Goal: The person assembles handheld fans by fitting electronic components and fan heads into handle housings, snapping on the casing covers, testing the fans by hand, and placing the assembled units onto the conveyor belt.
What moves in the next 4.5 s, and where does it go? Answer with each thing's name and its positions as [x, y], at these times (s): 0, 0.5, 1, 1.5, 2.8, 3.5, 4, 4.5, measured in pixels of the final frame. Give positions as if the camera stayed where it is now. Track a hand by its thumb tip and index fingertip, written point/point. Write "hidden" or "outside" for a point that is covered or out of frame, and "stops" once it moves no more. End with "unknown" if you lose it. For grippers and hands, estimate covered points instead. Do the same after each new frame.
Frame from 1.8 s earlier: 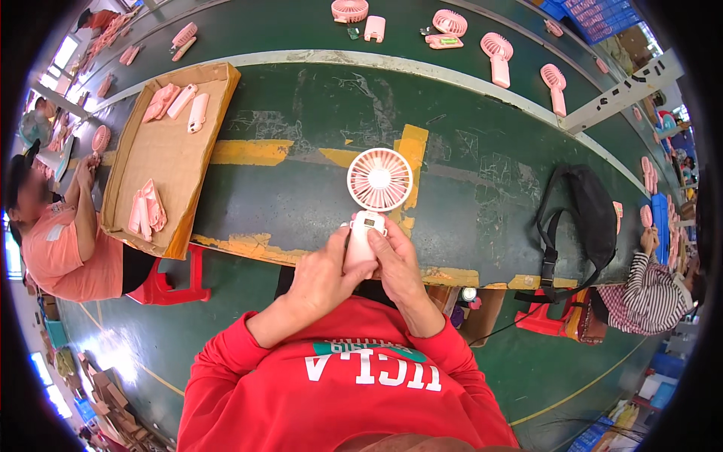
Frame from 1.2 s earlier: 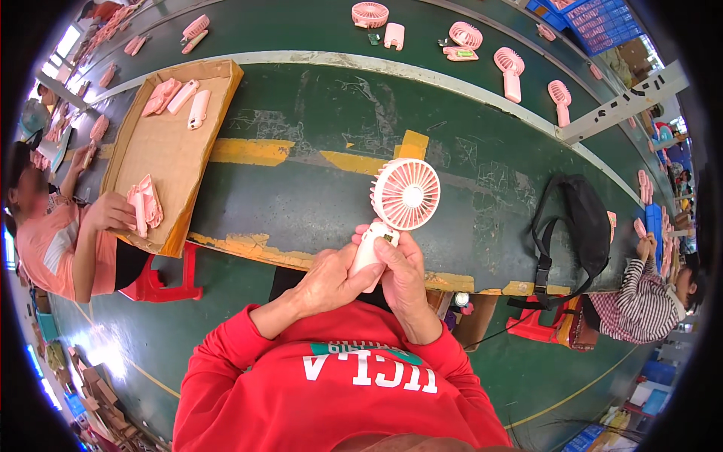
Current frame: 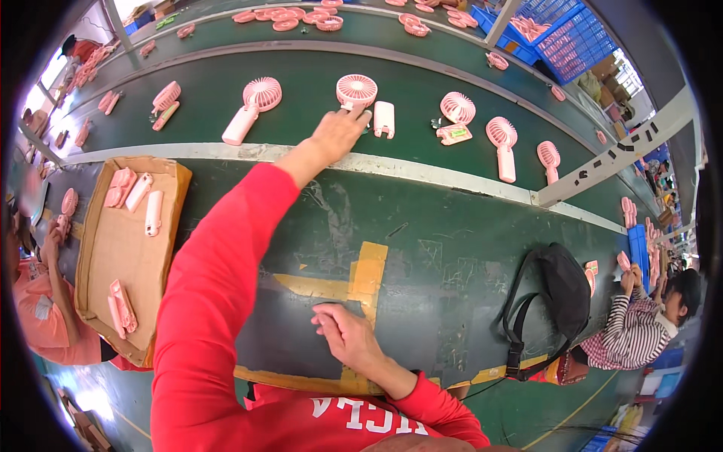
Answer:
pink handheld fan: [360, 99] [356, 188] [290, 363] [286, 374] [286, 425] [299, 395] [305, 397] [304, 389]
left hand: [343, 131]/[362, 115] [355, 209]/[357, 190] [289, 330]/[285, 299] [296, 338]/[273, 298] [292, 344]/[285, 315] [319, 368]/[318, 359] [309, 363]/[309, 358] [318, 361]/[318, 354]
right hand: [323, 319]/[318, 308] [346, 311]/[342, 300] [339, 336]/[333, 320] [339, 335]/[338, 313] [318, 381]/[308, 373] [324, 355]/[315, 357] stops

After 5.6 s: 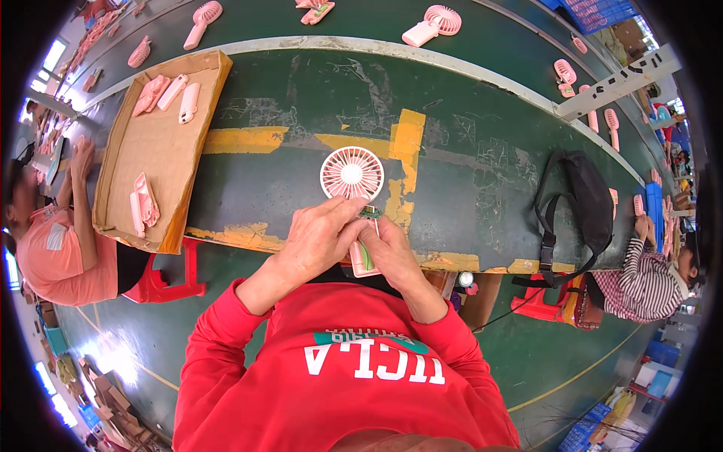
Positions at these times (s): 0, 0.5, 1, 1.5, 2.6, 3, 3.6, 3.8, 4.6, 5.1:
pink handheld fan: [356, 201] [356, 201] [356, 202] [358, 203] [356, 205] [356, 204] [354, 203] [357, 202] [364, 200] [376, 195]
left hand: [358, 224]/[360, 207] [364, 225]/[367, 209] [354, 223]/[354, 212] [343, 224]/[342, 221] [341, 228]/[345, 220] [345, 246]/[357, 222] [351, 243]/[363, 226] [347, 232]/[359, 213] [351, 236]/[349, 230] [258, 211]/[261, 198]
right hand: [359, 221]/[355, 226] [358, 227]/[353, 227] [358, 219]/[351, 225] [364, 219]/[352, 221] [373, 214]/[354, 219] [358, 234]/[350, 221] [360, 228]/[351, 217] [365, 215]/[352, 218] [371, 211]/[355, 212] [378, 208]/[363, 207]

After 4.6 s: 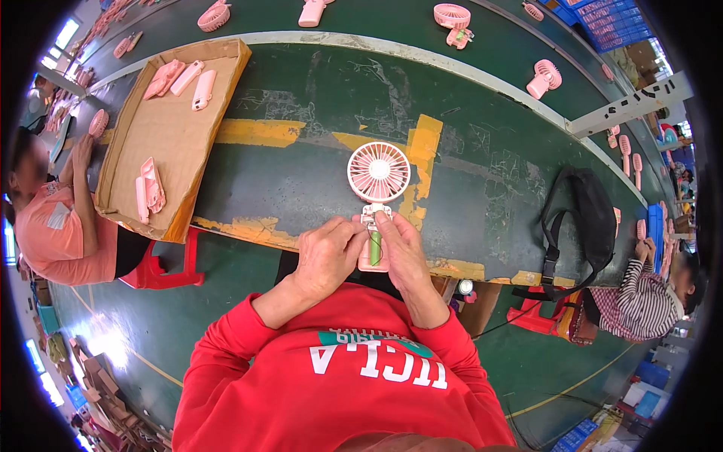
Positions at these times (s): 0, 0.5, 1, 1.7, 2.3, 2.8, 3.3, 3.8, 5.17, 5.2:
pink handheld fan: [376, 201] [383, 198] [381, 198] [379, 197] [382, 198] [382, 197] [378, 196] [374, 199] [397, 210] [395, 209]
pink handle cover: [141, 199] [141, 199] [153, 182] [303, 195] [325, 212] [362, 232] [362, 233] [365, 235] [373, 246] [372, 244]
left hand: [360, 237]/[359, 231] [269, 206]/[273, 192] [160, 166]/[152, 168] [288, 208]/[294, 209] [319, 234]/[303, 211] [361, 259]/[339, 215] [367, 261]/[342, 217] [360, 266]/[343, 226] [374, 263]/[366, 257] [373, 263]/[367, 257]
right hand: [382, 213]/[366, 212] [389, 210]/[373, 208] [391, 207]/[375, 206] [383, 207]/[366, 206] [384, 230]/[365, 206] [379, 235]/[362, 205] [374, 242]/[359, 206] [370, 243]/[361, 204] [383, 237]/[375, 213] [381, 235]/[374, 212]

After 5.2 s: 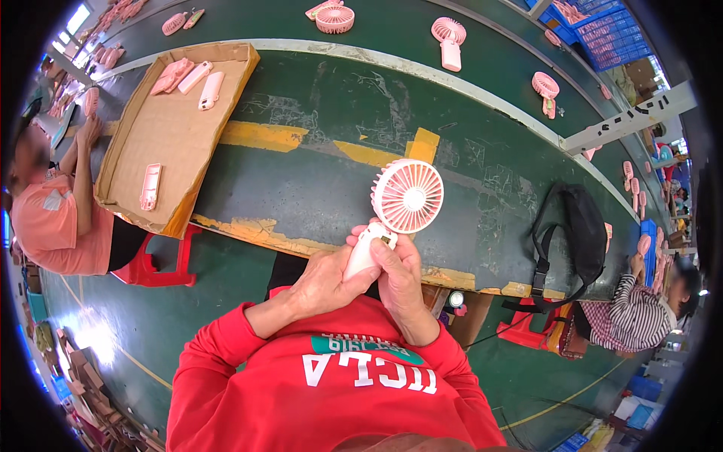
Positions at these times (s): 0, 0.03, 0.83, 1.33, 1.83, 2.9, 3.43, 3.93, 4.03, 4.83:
pink handheld fan: [393, 217] [392, 215] [414, 74] [441, 30] stops
pink handheld fan: [332, 17] [332, 17] [332, 17] [376, 11] [403, 33] [353, 212] [352, 213] [384, 243] [383, 242] [394, 219]
pink handle cover: [368, 251] [368, 249] [390, 90] [425, 35] stops
left hand: [368, 270]/[361, 263] [368, 269]/[362, 263] [385, 108]/[380, 101] [386, 24]/[363, 15] [399, 52]/[391, 52] [332, 162]/[331, 132] [315, 158]/[325, 139] [366, 200]/[359, 172] [366, 199]/[358, 173] [373, 236]/[370, 227]
right hand: [378, 243]/[372, 220] [377, 241]/[371, 219] [388, 173]/[376, 167] [371, 191]/[364, 183] [381, 182]/[373, 176] [362, 263]/[370, 242] [386, 252]/[372, 242] [366, 257]/[360, 254] [365, 258]/[359, 254] [383, 227]/[369, 229]

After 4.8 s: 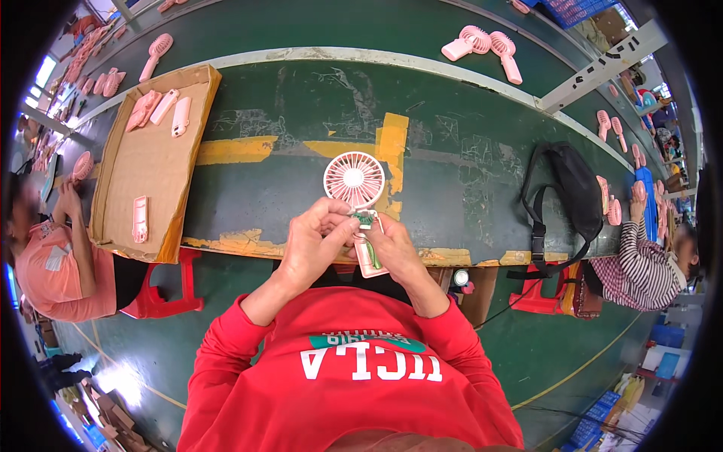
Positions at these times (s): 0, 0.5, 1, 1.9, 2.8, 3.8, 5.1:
pink handle cover: [140, 219] [140, 219] [140, 219] [140, 219] [140, 219] [140, 219] [298, 207]
left hand: [355, 228]/[352, 219] [353, 229]/[353, 216] [345, 231]/[343, 228] [346, 243]/[358, 221] [353, 234]/[359, 221] [338, 255]/[349, 232] [292, 227]/[280, 197]
right hand: [366, 218]/[354, 222] [361, 223]/[352, 224] [381, 212]/[358, 221] [369, 227]/[354, 224] [367, 219]/[354, 221] [369, 216]/[356, 215] [373, 214]/[356, 212]

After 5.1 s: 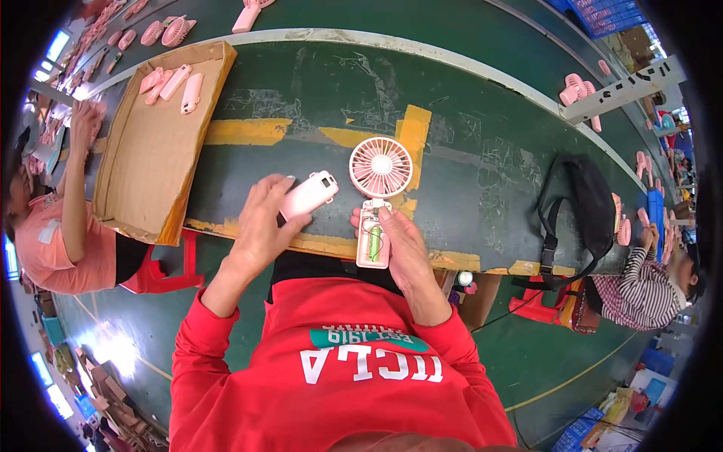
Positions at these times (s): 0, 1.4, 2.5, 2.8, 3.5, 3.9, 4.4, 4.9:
pink handheld fan: [377, 197] [365, 200] [386, 200] [391, 201] [381, 190] [386, 192] [396, 198] [392, 199]
pink handle cover: [308, 195] [365, 235] [369, 234] [369, 238] [366, 224] [364, 221] [359, 200] [366, 201]
left hand: [300, 215]/[289, 183] [362, 267]/[343, 224] [370, 256]/[353, 237] [373, 250]/[369, 250] [375, 250]/[349, 232] [369, 245]/[342, 224] [356, 215]/[349, 193] [358, 214]/[358, 198]
right hand: [386, 209]/[368, 205] [371, 248]/[358, 205] [379, 225]/[367, 206] [378, 227]/[371, 202] [390, 214]/[369, 201] [387, 211]/[375, 196] [398, 210]/[379, 199] [393, 210]/[378, 210]

